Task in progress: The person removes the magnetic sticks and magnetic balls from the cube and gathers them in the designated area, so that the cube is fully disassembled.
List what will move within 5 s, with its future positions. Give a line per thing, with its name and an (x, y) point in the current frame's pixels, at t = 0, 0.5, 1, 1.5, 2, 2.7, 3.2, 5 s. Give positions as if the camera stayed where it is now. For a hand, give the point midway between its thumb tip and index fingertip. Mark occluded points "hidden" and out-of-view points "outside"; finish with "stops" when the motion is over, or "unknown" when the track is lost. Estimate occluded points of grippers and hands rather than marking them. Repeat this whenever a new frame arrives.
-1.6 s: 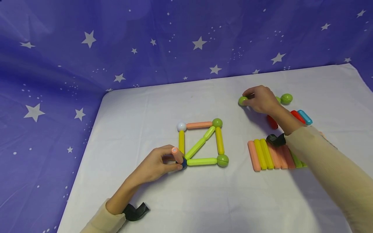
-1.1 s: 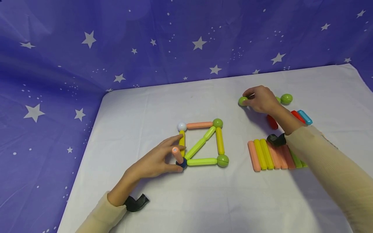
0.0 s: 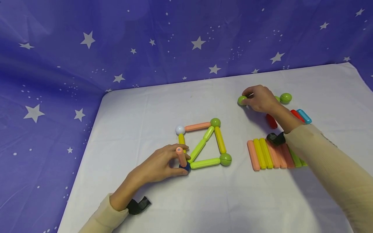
magnetic stick and ball frame: (201, 144) (201, 143) (200, 142) (200, 142) (198, 130) (198, 131) (189, 131) (198, 144)
long pink magnetic stick: (181, 157) (181, 156) (179, 153) (178, 152) (178, 153) (180, 156) (191, 150) hidden
dark blue magnetic ball: (186, 168) (185, 166) (183, 165) (183, 164) (183, 165) (182, 165) (182, 163) (179, 164)
left hand: (186, 170) (184, 169) (182, 167) (182, 166) (184, 163) (185, 162) (185, 162) (181, 163)
right hand: (242, 98) (242, 98) (244, 96) (219, 111) (175, 154) (174, 158) (186, 151) unknown

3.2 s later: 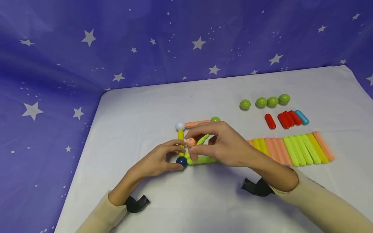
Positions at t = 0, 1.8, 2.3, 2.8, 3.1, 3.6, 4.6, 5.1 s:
magnetic stick and ball frame: (189, 131) (198, 143) stops
long pink magnetic stick: (192, 148) hidden hidden (330, 144) stops

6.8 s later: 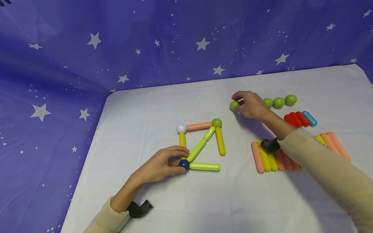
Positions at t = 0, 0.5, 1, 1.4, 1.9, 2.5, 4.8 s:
right hand: (233, 104) (230, 105) (216, 139) (214, 140) (215, 138) (217, 138) unknown

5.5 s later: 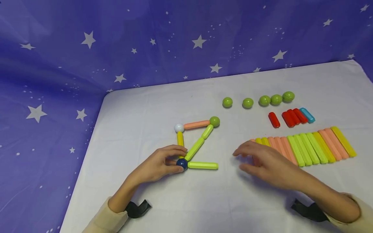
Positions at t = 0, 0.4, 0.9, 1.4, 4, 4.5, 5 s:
magnetic stick and ball frame: (195, 140) (195, 140) (193, 138) (188, 137) (190, 138) (186, 139) (186, 143)
long lime magnetic stick: (203, 166) (202, 166) (204, 169) (243, 156) hidden hidden (350, 140)
dark blue magnetic ball: (182, 164) (182, 164) (183, 164) (180, 163) (193, 168) (190, 169) (198, 172)
right hand: (237, 162) (204, 169) (207, 172) (242, 159) unknown

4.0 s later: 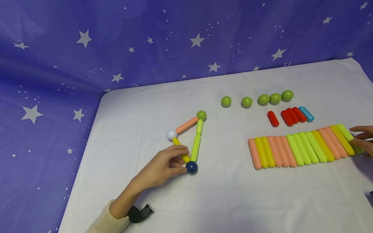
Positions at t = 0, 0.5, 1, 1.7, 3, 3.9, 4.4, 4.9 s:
magnetic stick and ball frame: (188, 138) (185, 139) (184, 143) (186, 146) stops
dark blue magnetic ball: (192, 168) (189, 169) (197, 172) (201, 172) (215, 164) (221, 161) (230, 152) (221, 108)
left hand: (187, 162) (183, 160) (189, 164) (174, 154) (179, 163) stops

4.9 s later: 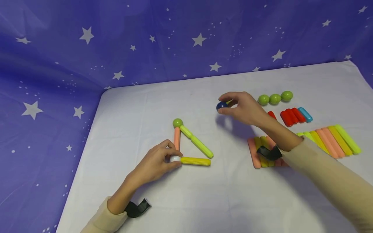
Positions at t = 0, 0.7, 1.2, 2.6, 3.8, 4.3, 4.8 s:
dark blue magnetic ball: (222, 107) (211, 100) stops
long lime magnetic stick: (202, 147) (202, 147) (202, 147) (201, 147) (244, 150) (247, 152) (248, 153)
right hand: (218, 107) (208, 99) (207, 98) (194, 144) (237, 144) (241, 144) (240, 146)

